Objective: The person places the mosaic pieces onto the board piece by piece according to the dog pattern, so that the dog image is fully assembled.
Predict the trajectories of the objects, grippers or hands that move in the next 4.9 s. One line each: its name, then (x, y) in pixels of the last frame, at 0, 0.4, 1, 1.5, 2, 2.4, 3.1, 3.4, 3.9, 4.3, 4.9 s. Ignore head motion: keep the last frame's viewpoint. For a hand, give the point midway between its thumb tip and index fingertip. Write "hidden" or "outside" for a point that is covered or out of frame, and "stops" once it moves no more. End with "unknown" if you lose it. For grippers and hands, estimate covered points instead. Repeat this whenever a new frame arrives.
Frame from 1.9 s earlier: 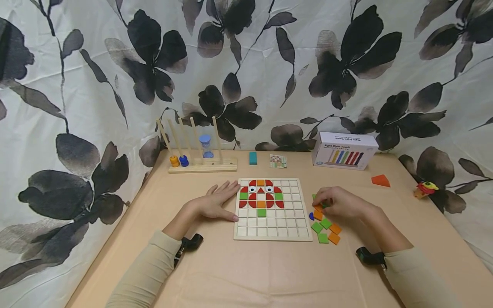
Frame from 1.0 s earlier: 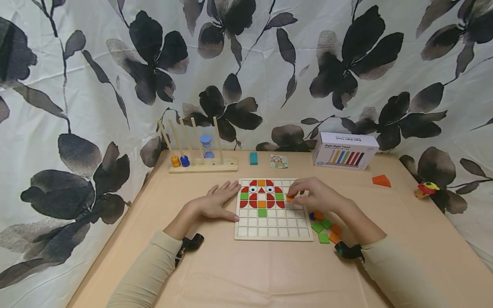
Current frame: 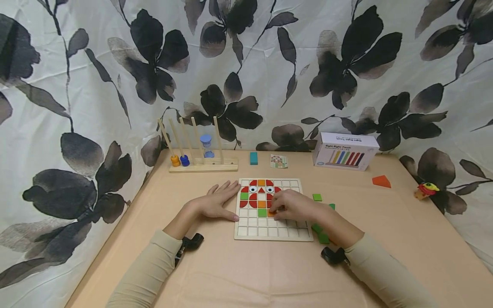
orange square tile: (319, 216) (319, 216) (318, 215) (312, 204) (288, 199) (281, 213) stops
dark green quarter-circle tile: (332, 206) (332, 206) (332, 206) (332, 206) (332, 206) (332, 206) (332, 206) (332, 206) (329, 211) (332, 208) (300, 203)
right hand: (270, 217) (293, 203) (315, 215) (311, 202) (286, 198) (280, 211) (280, 214) (295, 197) (328, 211) (330, 210) (301, 203)

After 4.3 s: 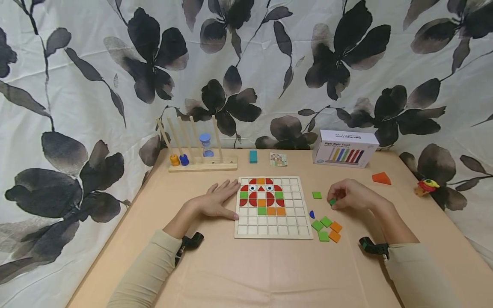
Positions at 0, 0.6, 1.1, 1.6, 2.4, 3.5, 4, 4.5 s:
dark green quarter-circle tile: (332, 202) (300, 198) (288, 208) (289, 212) stops
blue half-circle tile: (312, 214) (312, 214) (312, 214) (312, 214) (312, 213) (301, 212) stops
right hand: (330, 204) (301, 198) (287, 209) (287, 212) (311, 214) (300, 214) (297, 215) (312, 190)

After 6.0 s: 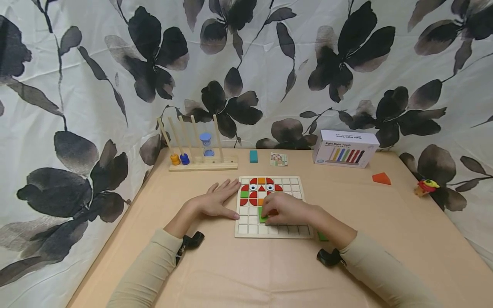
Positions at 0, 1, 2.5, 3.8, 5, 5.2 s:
orange square tile: (336, 227) (336, 227) (284, 203) (272, 220) stops
green square tile: (326, 222) (326, 222) (326, 222) hidden (326, 215) (324, 207)
right hand: (262, 224) (321, 215) (284, 203) (268, 221) (324, 216) (323, 207)

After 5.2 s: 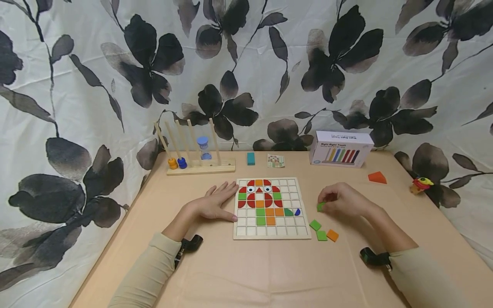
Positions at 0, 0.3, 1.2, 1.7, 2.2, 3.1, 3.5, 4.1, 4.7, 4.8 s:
green square tile: (320, 207) (301, 197) (280, 218) (312, 214) (322, 220) (322, 220) (322, 220) (322, 220) (324, 219) (326, 216)
orange square tile: (332, 235) (332, 235) (332, 235) (332, 235) (332, 234) (280, 218) stops
right hand: (319, 207) (301, 197) (277, 217) (308, 213) (331, 235) (279, 219) (278, 222) (305, 214) (321, 221) (322, 218)

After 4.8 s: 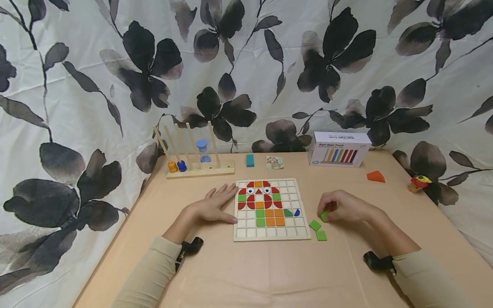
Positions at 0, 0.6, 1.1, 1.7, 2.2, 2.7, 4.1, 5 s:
green square tile: (324, 216) (303, 203) (289, 218) stops
green square tile: (315, 225) (315, 225) (315, 225) (315, 225) (315, 225) (318, 218) (261, 228) (261, 231)
right hand: (321, 218) (304, 203) (288, 217) (286, 222) (307, 219) (316, 221) (257, 228) (285, 220)

